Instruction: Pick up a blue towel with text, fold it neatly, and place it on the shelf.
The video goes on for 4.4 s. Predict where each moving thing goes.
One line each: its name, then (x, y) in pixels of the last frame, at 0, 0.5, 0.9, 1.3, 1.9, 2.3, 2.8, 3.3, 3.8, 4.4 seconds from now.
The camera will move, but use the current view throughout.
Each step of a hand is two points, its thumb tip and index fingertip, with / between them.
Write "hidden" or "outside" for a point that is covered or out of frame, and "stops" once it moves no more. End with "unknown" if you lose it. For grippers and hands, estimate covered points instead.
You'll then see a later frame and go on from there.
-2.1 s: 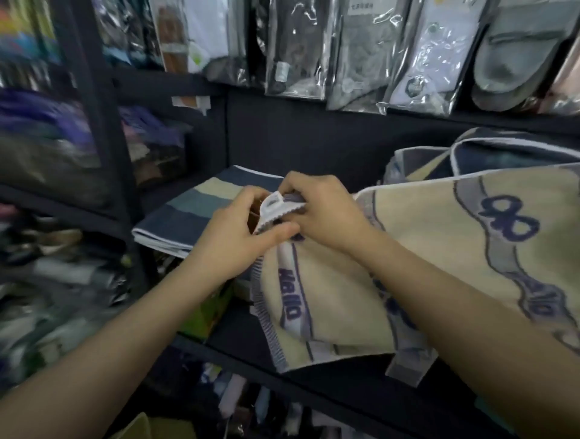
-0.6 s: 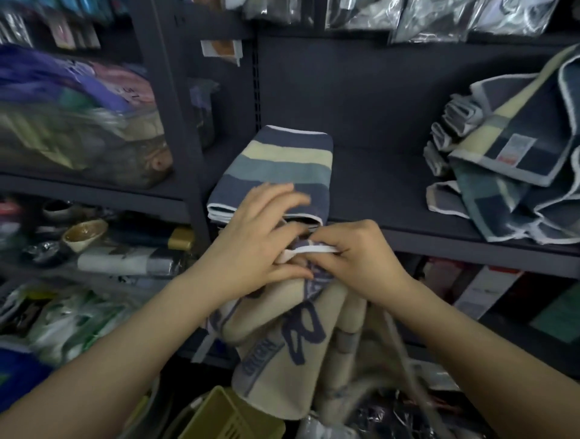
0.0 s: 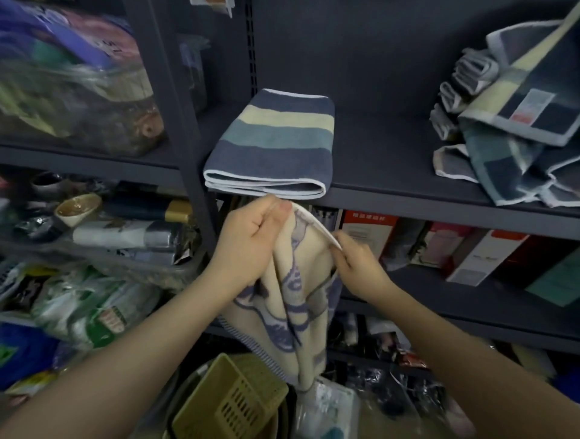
blue and cream towel with Hello text and bows: (290, 290) (310, 331) (328, 331) (366, 303) (419, 365) (436, 368) (420, 320) (455, 339) (461, 341) (448, 335)
left hand: (284, 201)/(276, 230) (318, 269)/(293, 258) (351, 259)/(343, 281) (326, 211)/(343, 218) (397, 266)/(413, 268) (418, 286)/(401, 279) (381, 250)/(383, 245) (412, 258)/(431, 258) (419, 251)/(438, 253) (428, 254)/(439, 252)
right hand: (329, 244)/(321, 244) (326, 261)/(329, 274) (355, 258)/(352, 259) (413, 274)/(410, 280) (401, 295)/(384, 271) (425, 283)/(426, 291) (441, 262)/(442, 254) (432, 274)/(442, 277) (434, 259)/(452, 268) (423, 258)/(435, 262)

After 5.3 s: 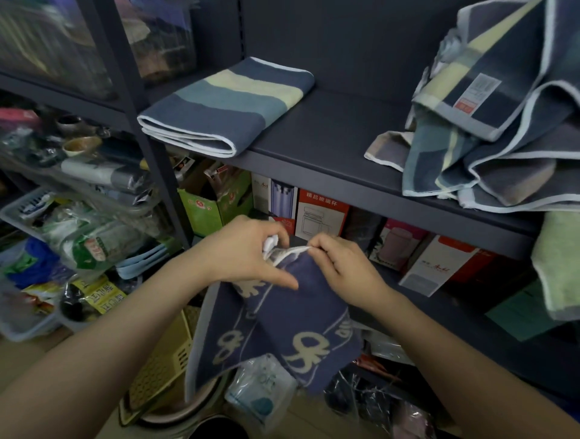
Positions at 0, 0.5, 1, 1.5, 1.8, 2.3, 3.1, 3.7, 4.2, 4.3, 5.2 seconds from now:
blue and cream towel with Hello text and bows: (285, 317) (291, 310) (284, 285) (250, 271) (202, 235) (253, 93) (291, 128) (287, 126) (292, 149) (281, 143) (246, 114)
left hand: (298, 285)/(288, 251) (293, 273)/(277, 265) (238, 210)/(239, 212) (174, 206)/(175, 216) (153, 146)/(146, 149) outside (262, 7)/outside (226, 27)/(240, 39) (168, 51)/(190, 100) (178, 83)/(185, 99) (165, 85)/(161, 86)
right hand: (307, 246)/(308, 255) (306, 260)/(308, 259) (317, 276)/(312, 272) (322, 224)/(317, 213) (270, 166)/(270, 164) outside (257, 25)/(256, 19) (285, 5)/(280, 1) (268, 63)/(271, 53) (259, 75)/(261, 75) (212, 180)/(237, 161)

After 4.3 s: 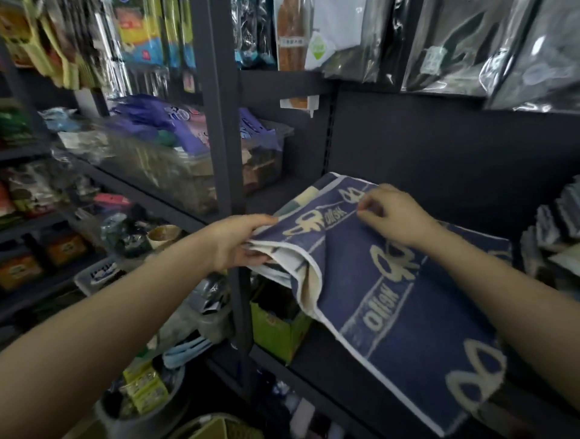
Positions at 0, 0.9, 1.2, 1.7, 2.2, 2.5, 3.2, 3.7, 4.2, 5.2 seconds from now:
blue and cream towel with Hello text and bows: (381, 285) (359, 272) (361, 270) (348, 228) (368, 283) (376, 285) (377, 277) (376, 267) (369, 272) (383, 271)
left hand: (280, 218)/(282, 230) (268, 220)/(266, 224) (260, 220)/(270, 223) (268, 201)/(274, 198) (261, 238)/(253, 263) (293, 213)/(270, 226) (283, 223)/(272, 236) (311, 201)/(306, 212) (281, 230)/(262, 233) (305, 222)/(305, 217)
right hand: (358, 211)/(359, 209) (322, 356)/(342, 320) (379, 345)/(374, 288) (461, 284)/(446, 263) (338, 212)/(322, 209) (320, 208)/(288, 210) (341, 188)/(342, 184) (358, 166)/(356, 171) (325, 181)/(331, 181) (374, 189)/(383, 192)

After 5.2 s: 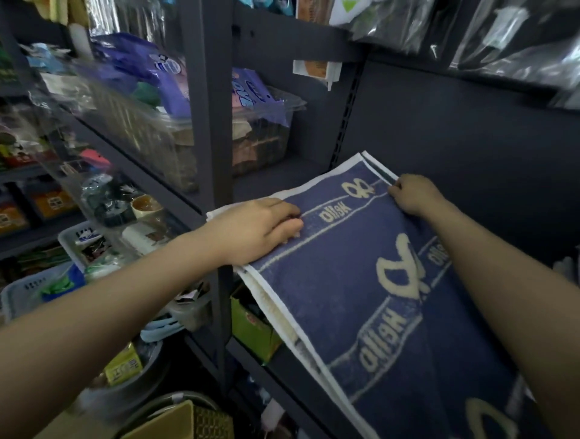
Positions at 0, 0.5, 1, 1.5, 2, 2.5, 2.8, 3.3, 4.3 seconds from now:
blue and cream towel with Hello text and bows: (385, 285) (392, 274) (392, 277) (376, 286) (363, 284) (390, 293) (414, 310) (437, 318) (350, 251)
left hand: (302, 220)/(304, 212) (308, 243)/(326, 217) (282, 288)/(287, 259) (249, 258)/(254, 268) (283, 331)/(318, 266) outside/(447, 380) outside/(517, 412) (466, 389)/(468, 405) (337, 216)/(315, 230)
right hand: (388, 186)/(399, 191) (415, 187)/(418, 191) (294, 283)/(323, 275) (318, 331)/(304, 305) (327, 358)/(362, 287) outside/(460, 376) (491, 390)/(485, 379) outside/(492, 384) (416, 150)/(410, 143)

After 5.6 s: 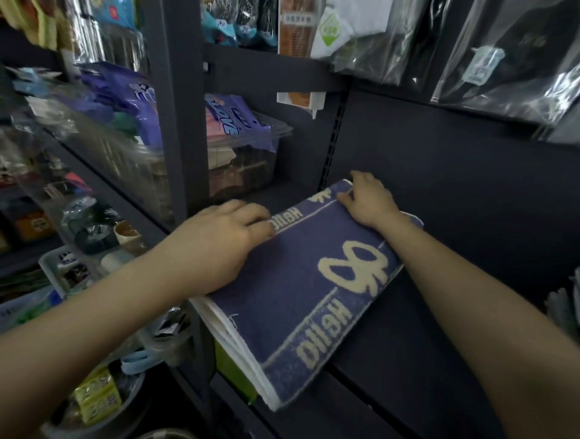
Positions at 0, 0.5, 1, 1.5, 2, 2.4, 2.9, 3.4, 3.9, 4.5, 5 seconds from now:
blue and cream towel with Hello text and bows: (304, 276) (299, 270) (306, 266) (339, 239) (314, 261) (316, 246) (314, 255) (304, 267) (304, 279) (298, 280) (299, 276)
left hand: (254, 239)/(274, 230) (245, 354)/(259, 247) (271, 358)/(291, 317) (271, 258)/(296, 256) (265, 328)/(283, 288) (259, 293)/(273, 273) (266, 312)/(272, 295) (290, 285)/(300, 231) (280, 292)/(296, 258) (309, 247)/(300, 186) (309, 234)/(300, 198)
right hand: (338, 191)/(351, 173) (332, 226)/(335, 208) (399, 233)/(403, 239) (405, 211)/(404, 207) (388, 241)/(387, 238) (385, 219)/(391, 225) (390, 218)/(421, 215) (372, 208)/(376, 179) (318, 197)/(326, 185) (356, 189)/(359, 181) (397, 186)/(387, 182)

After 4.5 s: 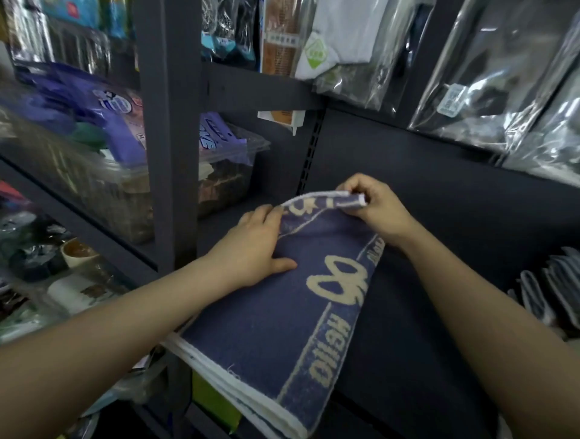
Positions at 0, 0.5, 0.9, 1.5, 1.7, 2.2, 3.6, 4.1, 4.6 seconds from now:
left hand: (296, 265)/(285, 203) (295, 250)/(285, 215) (293, 219)/(280, 219) (309, 275)/(291, 228) (308, 274)/(291, 226) (306, 243)/(281, 219) (311, 267)/(318, 235) (308, 264)/(321, 220) (317, 258)/(314, 236)
right hand: (338, 205)/(342, 198) (377, 203)/(368, 199) (349, 180)/(351, 179) (298, 242)/(289, 219) (320, 230)/(317, 211) (321, 215)/(333, 203) (327, 227)/(341, 230) (339, 200)/(343, 200) (332, 283)/(306, 240)

